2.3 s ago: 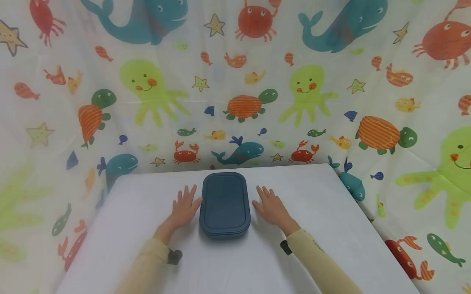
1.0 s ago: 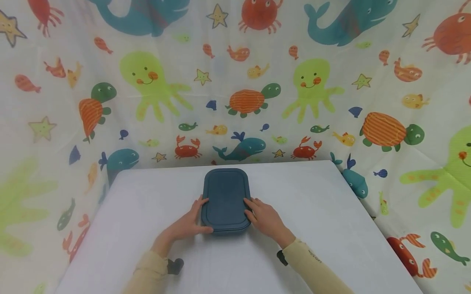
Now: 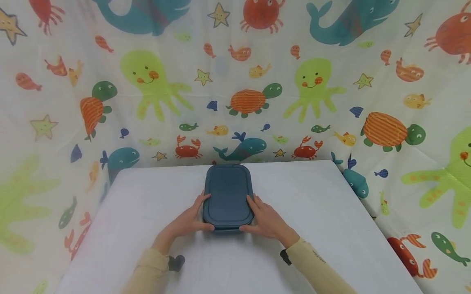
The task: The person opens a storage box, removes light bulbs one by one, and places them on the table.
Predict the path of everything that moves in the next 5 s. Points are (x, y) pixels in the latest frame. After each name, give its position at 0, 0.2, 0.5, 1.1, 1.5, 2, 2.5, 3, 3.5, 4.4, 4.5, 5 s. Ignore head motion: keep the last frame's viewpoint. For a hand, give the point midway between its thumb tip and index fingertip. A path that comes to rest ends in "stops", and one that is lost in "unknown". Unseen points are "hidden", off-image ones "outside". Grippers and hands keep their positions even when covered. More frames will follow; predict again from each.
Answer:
dark blue box lid: (228, 196) (231, 193) (240, 192) (254, 192) (256, 191) (251, 192) (248, 192) (244, 193) (235, 193) (214, 197) (211, 197) (196, 200)
left hand: (208, 210) (212, 208) (220, 207) (234, 207) (236, 208) (230, 208) unknown
right hand: (240, 213) (244, 212) (252, 212) (266, 212) unknown

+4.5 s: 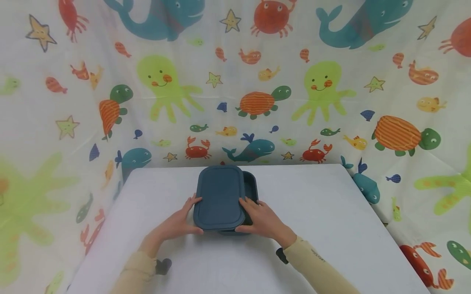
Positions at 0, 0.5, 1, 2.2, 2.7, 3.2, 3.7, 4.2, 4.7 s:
dark blue box lid: (219, 197) (205, 199) (192, 203) (181, 210) (180, 216) stops
right hand: (234, 216) (219, 219) (206, 223) (191, 228) (190, 234) (192, 241) (196, 243) (195, 231) (208, 213)

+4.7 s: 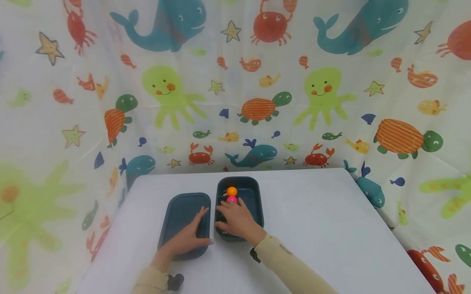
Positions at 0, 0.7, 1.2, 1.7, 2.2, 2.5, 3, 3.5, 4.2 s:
left hand: (206, 224) (219, 224) (219, 225) (217, 223) stops
right hand: (211, 218) (225, 208) (232, 198) (231, 195) (230, 191) (231, 189) stops

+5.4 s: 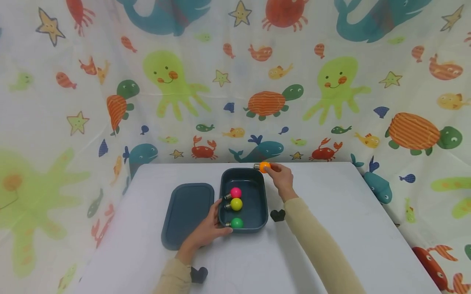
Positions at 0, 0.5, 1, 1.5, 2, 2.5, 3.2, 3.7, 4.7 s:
orange light bulb: (263, 167) (292, 170) (300, 180) (296, 183) stops
right hand: (264, 166) (293, 169) (300, 180) (297, 181) (300, 176) (276, 167) (248, 171) (241, 179) (234, 189)

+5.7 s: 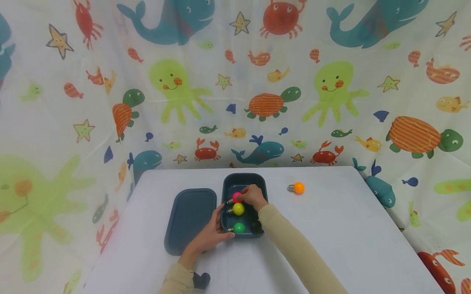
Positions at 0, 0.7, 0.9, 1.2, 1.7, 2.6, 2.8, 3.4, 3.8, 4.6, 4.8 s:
pink light bulb: (237, 198) (244, 187) (249, 184) (260, 181) (278, 181) (299, 193) (298, 195) stops
right hand: (236, 196) (244, 184) (250, 181) (261, 179) (280, 181) (301, 193) (300, 195) (300, 198) (302, 193) (276, 178) (267, 178)

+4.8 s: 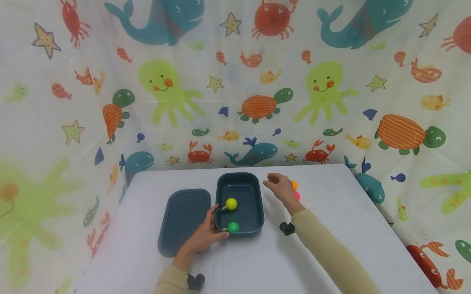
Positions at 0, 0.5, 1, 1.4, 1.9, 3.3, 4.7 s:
yellow light bulb: (230, 204) (230, 204) (230, 204) (230, 204) (230, 203) (229, 204) (242, 194)
right hand: (263, 179) (245, 181) (234, 185) (230, 188) (228, 194) (227, 203) (241, 193)

